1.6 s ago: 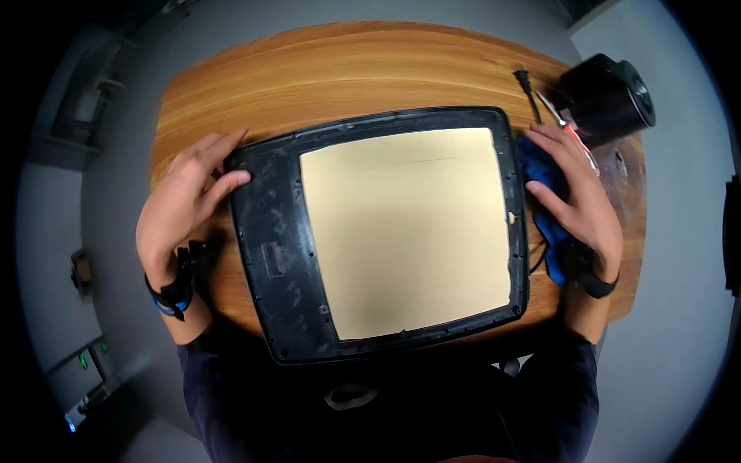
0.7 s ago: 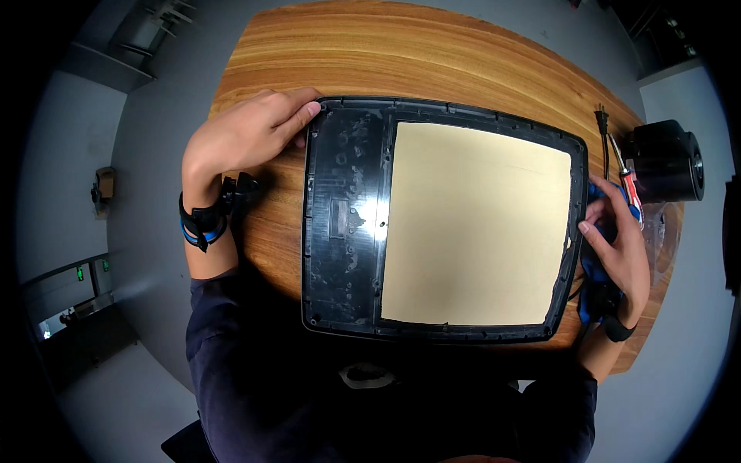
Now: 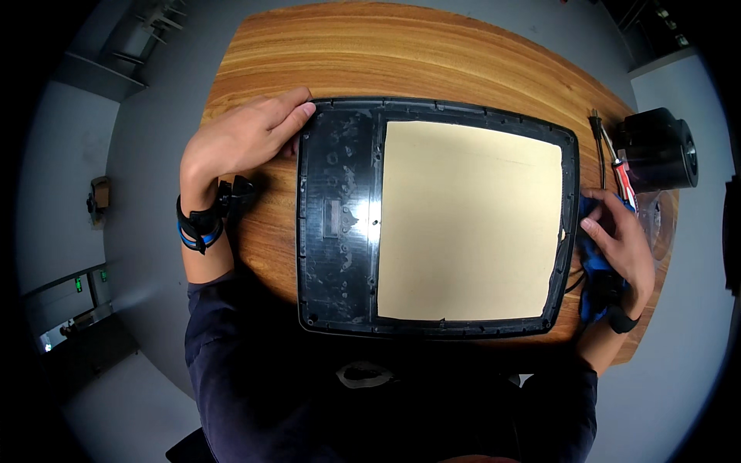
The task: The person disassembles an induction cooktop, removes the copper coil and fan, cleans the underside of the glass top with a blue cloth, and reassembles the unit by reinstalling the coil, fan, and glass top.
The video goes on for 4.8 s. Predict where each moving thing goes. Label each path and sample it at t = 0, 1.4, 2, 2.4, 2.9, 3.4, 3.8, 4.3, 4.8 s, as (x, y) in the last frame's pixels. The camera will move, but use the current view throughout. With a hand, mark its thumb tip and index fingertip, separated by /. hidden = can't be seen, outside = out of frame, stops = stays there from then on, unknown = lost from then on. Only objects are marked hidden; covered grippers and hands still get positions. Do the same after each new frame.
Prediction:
black glass cooktop cover with blue markings: (438, 218) (436, 218) (442, 217) (446, 217) (453, 220) (470, 198) (501, 144) (552, 81) (488, 174)
left hand: (310, 107)/(299, 113) (303, 166)/(291, 177) (300, 147)/(301, 152) (298, 153)/(295, 159) (297, 150)/(294, 155) (297, 140)/(304, 135) (283, 67)/(298, 52) (273, 16)/outside (300, 162)/(306, 151)
right hand: (584, 225)/(587, 192) (567, 223)/(572, 211) (564, 231)/(568, 209) (562, 236)/(567, 239) (568, 244)/(573, 245) (597, 229)/(602, 223) (647, 172)/(647, 143) (669, 145)/(677, 123) (629, 198)/(621, 174)

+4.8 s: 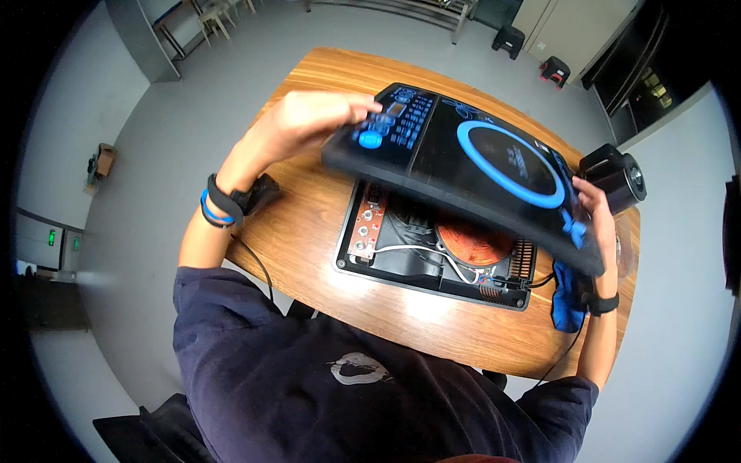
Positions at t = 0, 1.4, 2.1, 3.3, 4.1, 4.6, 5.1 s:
black glass cooktop cover with blue markings: (469, 162) (448, 210) (454, 203) (451, 206) (457, 202) (456, 201) (457, 186)
left hand: (350, 123)/(358, 115) (360, 179)/(356, 188) (377, 169)/(365, 173) (390, 102)/(393, 102) (351, 183)/(376, 114) (350, 195)/(392, 116) (342, 184)/(372, 107)
right hand: (585, 202)/(577, 185) (545, 247)/(547, 230) (546, 240)/(556, 224) (546, 187)/(550, 171) (540, 224)/(544, 204) (540, 247)/(547, 215) (532, 229)/(549, 182)

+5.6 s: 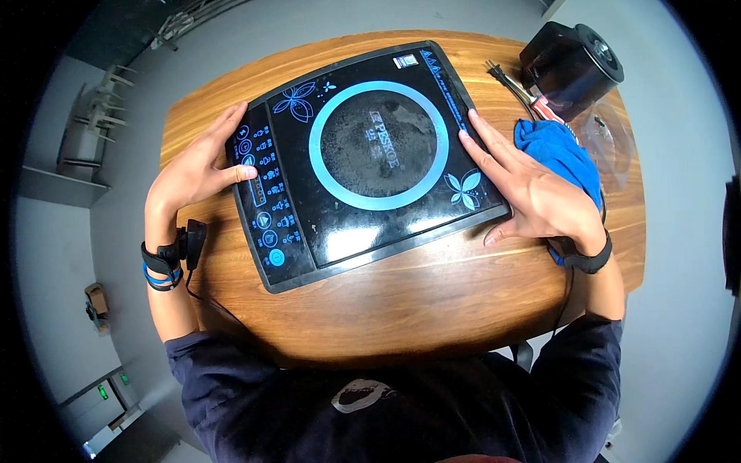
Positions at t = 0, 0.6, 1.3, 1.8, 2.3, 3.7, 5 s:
blue cloth: (560, 160) (560, 160) (607, 162) (631, 171) stops
left hand: (253, 177)/(243, 103) (248, 188)/(234, 117) (251, 188)/(232, 123) (244, 194)/(228, 133) (253, 197)/(233, 137) (241, 182)/(242, 131) (256, 208)/(272, 137)
right hand: (485, 226)/(465, 128) (489, 200)/(455, 109) (623, 190)/(616, 161) (538, 175)/(530, 155) (485, 130)/(491, 128) (607, 167)/(608, 162) (498, 159)/(454, 132)

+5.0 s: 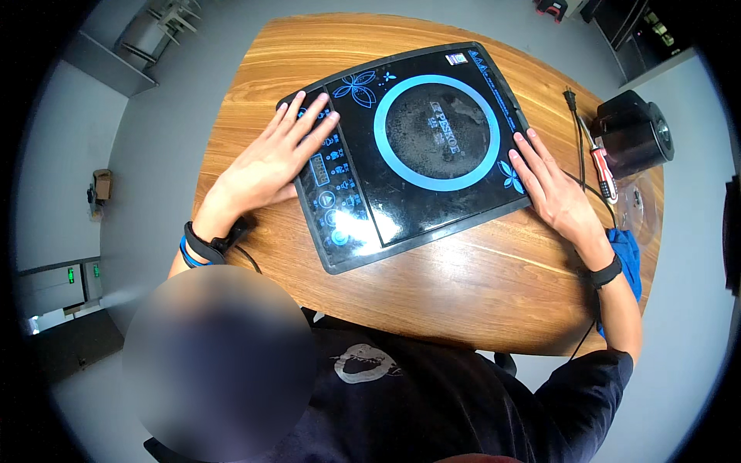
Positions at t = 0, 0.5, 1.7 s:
black glass cooktop cover with blue markings: (411, 148) (425, 134) hidden
black cooktop base with copper coil and fan: hidden (428, 190) (443, 104)
left hand: (302, 175)/(334, 110) (300, 173)/(319, 120) (304, 90)/(314, 83)
right hand: (540, 180)/(510, 147) (558, 185)/(575, 142) (582, 89)/(587, 39)

